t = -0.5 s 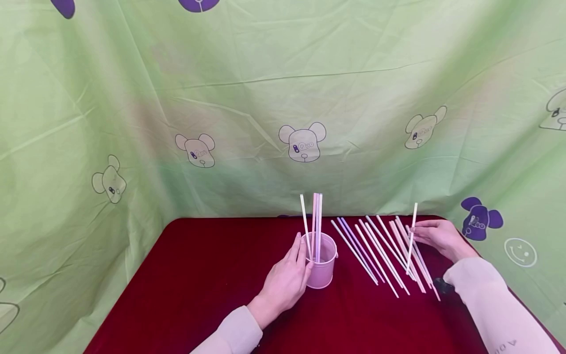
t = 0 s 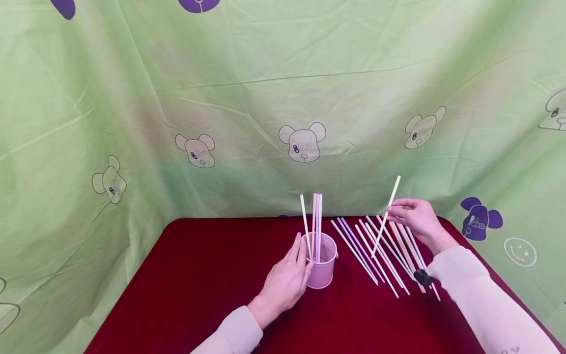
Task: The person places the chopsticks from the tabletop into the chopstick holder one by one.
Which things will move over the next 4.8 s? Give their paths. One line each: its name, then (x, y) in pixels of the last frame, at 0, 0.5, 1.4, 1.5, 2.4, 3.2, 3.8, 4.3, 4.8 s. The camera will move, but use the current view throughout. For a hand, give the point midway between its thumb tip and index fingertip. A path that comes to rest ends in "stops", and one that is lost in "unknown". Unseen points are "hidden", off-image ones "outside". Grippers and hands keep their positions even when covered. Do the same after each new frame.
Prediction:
pale yellow chopstick: (386, 216) (356, 201) (326, 222) (325, 224) (324, 229) stops
right hand: (397, 208) (367, 194) (332, 221) (330, 223) (330, 230) (345, 224) (391, 219) (420, 238) (426, 245)

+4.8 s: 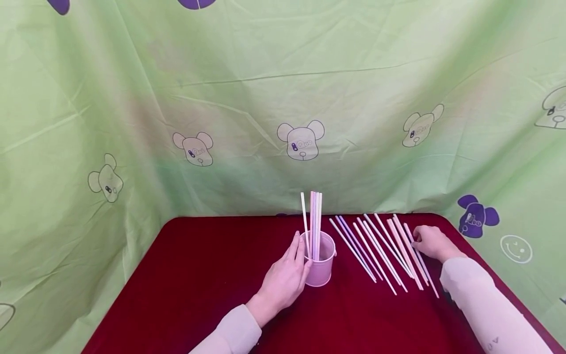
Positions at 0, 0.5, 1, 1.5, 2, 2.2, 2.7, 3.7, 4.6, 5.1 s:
pale pink chopstick: (422, 261) (426, 263) (422, 251) (405, 241) (377, 216) (367, 207) (347, 202) (323, 228) stops
right hand: (423, 242) (431, 247) (430, 236) (416, 223) (389, 201) (380, 193) (358, 190) (329, 225) (353, 214) (391, 207)

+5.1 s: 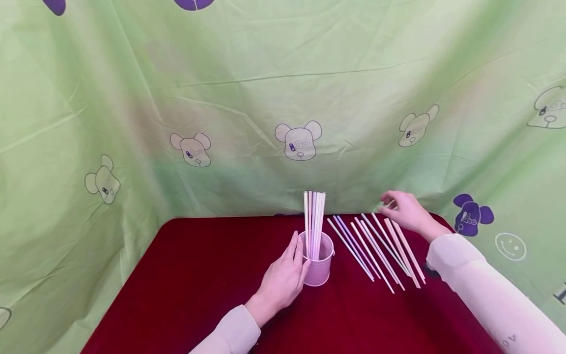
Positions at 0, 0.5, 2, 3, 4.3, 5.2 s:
pale blue chopstick: (409, 249) (409, 249) (419, 250) (400, 212) (340, 203) (324, 222)
right hand: (388, 206) (410, 222) (426, 243) (409, 205) (348, 195) (330, 222)

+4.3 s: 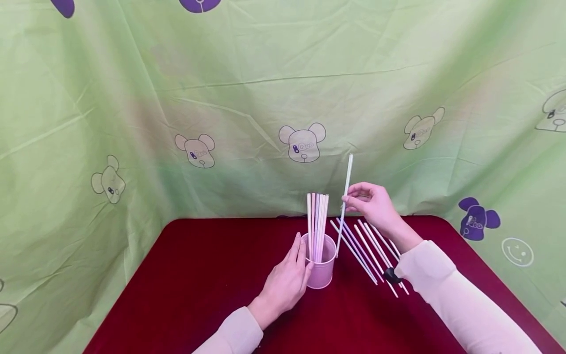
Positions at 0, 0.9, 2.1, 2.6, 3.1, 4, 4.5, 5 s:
pale blue chopstick: (344, 206) (327, 224) (321, 229) stops
right hand: (352, 197) (333, 224) (340, 228) (375, 211) (401, 217) (415, 242) (422, 246) (425, 241)

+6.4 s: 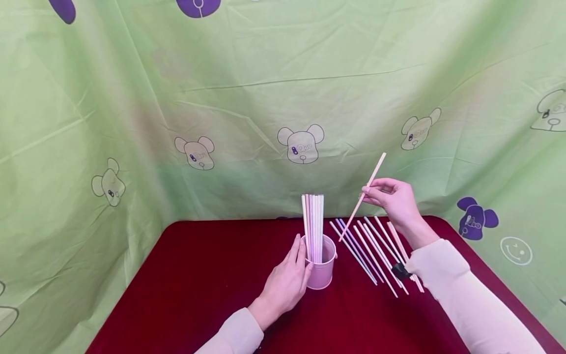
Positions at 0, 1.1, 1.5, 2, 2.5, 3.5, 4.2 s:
orange chopstick: (363, 197) (324, 227) stops
right hand: (373, 189) (329, 227) (329, 230) (330, 232) (346, 220) (402, 227) (413, 243)

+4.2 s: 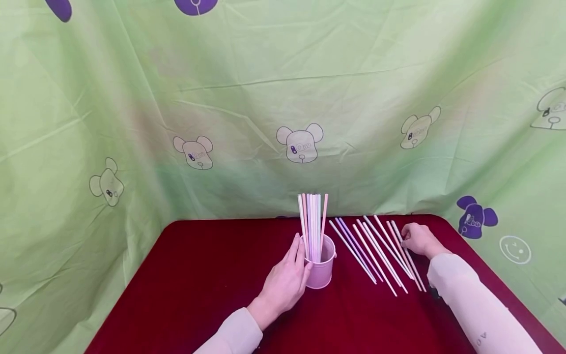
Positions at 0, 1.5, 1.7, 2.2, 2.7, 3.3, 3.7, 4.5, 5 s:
pale green chopstick: (409, 256) (401, 242) (393, 237) (369, 220) (353, 204) (340, 215) (343, 206) (325, 228) (326, 228)
right hand: (412, 242) (409, 226) (401, 220) (378, 206) (363, 191) (347, 201) (350, 192) (332, 227) (331, 230)

